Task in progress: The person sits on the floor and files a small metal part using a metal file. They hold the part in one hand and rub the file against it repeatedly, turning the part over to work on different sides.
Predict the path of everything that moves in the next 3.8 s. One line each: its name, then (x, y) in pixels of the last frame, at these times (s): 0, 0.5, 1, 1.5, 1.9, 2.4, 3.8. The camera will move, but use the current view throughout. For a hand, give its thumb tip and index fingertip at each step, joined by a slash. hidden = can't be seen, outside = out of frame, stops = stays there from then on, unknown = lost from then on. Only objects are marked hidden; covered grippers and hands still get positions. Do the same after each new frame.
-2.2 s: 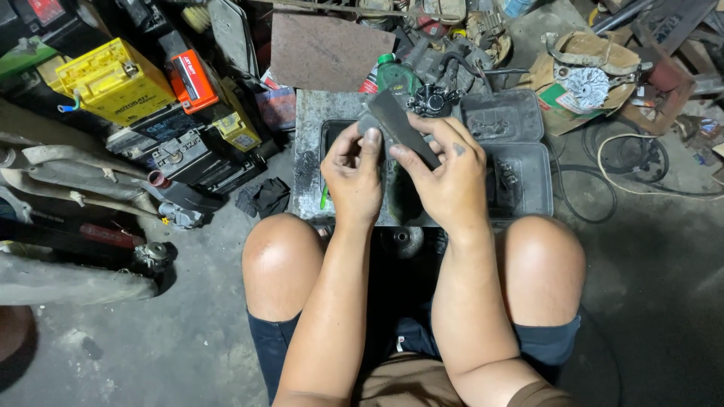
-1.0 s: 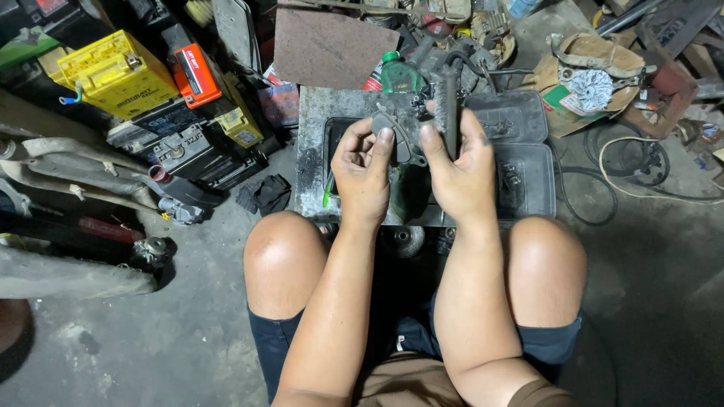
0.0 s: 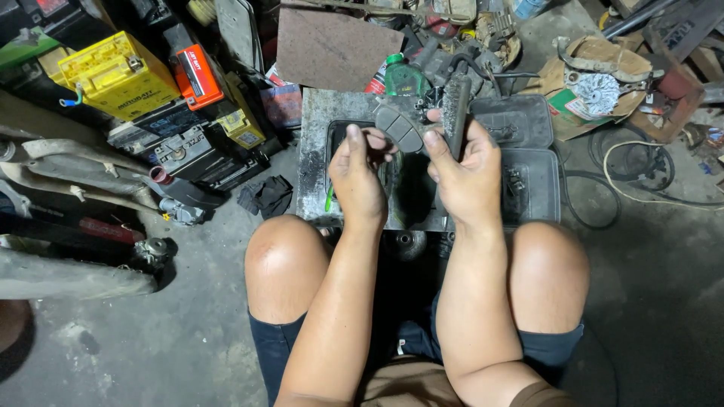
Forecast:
small grey brake pad: (398, 127) (389, 128) (387, 127) (392, 126) (393, 126) (380, 128) (389, 135)
dark file-like wire brush: (456, 119) (437, 122) (419, 132) (426, 131) (425, 134) (415, 142) (419, 134)
left hand: (350, 126)/(381, 142) (382, 129)/(388, 129) (379, 127)/(386, 134) (389, 128)/(393, 134) (390, 126)/(396, 134) (373, 128)/(379, 135) (384, 132)/(395, 134)
right hand: (429, 132)/(431, 117) (415, 139)/(421, 121) (413, 144)/(411, 121) (408, 151)/(423, 120) (407, 154)/(426, 120) (400, 166)/(415, 130) (403, 154)/(421, 120)

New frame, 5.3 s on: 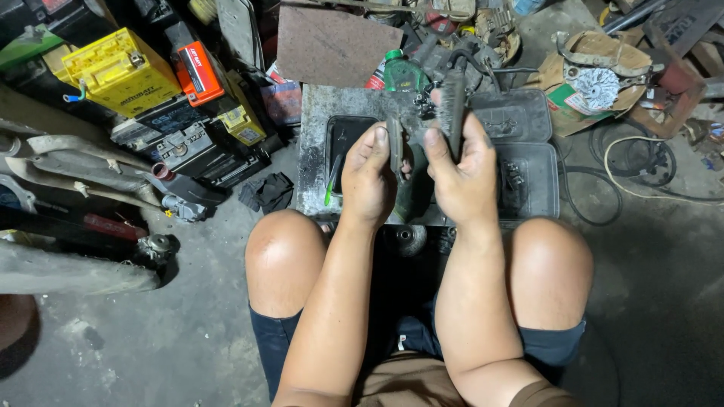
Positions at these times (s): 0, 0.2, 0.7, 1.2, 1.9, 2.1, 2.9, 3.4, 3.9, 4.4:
small grey brake pad: (395, 145) (392, 137) (381, 128) (389, 128) (377, 127) (368, 127) (380, 128) (393, 131) (389, 128) (379, 134)
dark file-like wire brush: (452, 114) (421, 126) (411, 131) (421, 126) (409, 126) (410, 137) (412, 132) (428, 118) (443, 122) (440, 125)
left hand: (379, 128)/(403, 132) (380, 127)/(399, 125) (374, 128)/(379, 131) (387, 128)/(384, 132) (371, 126)/(372, 131) (359, 126)/(361, 132) (373, 125)/(374, 132) (384, 128)/(386, 133) (380, 127)/(384, 130) (395, 128)/(385, 133)
right hand: (430, 129)/(430, 103) (446, 130)/(411, 122) (406, 148)/(412, 110) (415, 138)/(425, 105) (404, 139)/(415, 105) (403, 151)/(412, 119) (405, 149)/(415, 117) (427, 127)/(431, 104) (421, 141)/(423, 116) (413, 136)/(422, 112)

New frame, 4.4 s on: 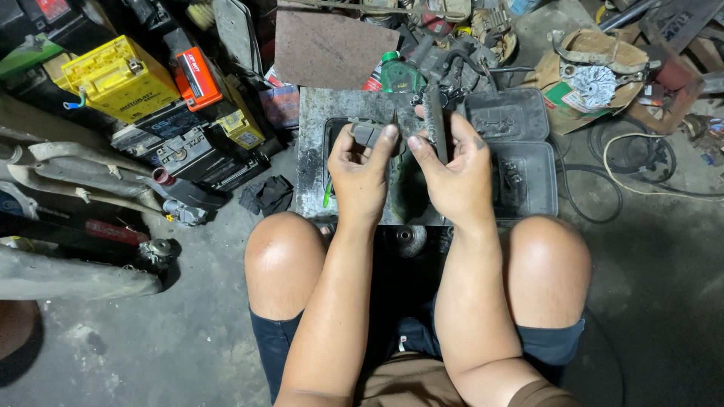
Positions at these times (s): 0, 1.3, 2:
dark file-like wire brush: (436, 124) (429, 121) (417, 130)
left hand: (391, 128)/(381, 134) (374, 128)/(382, 135) (361, 127)/(385, 117)
right hand: (410, 136)/(418, 112) (407, 141)/(412, 115) (404, 151)/(406, 123)

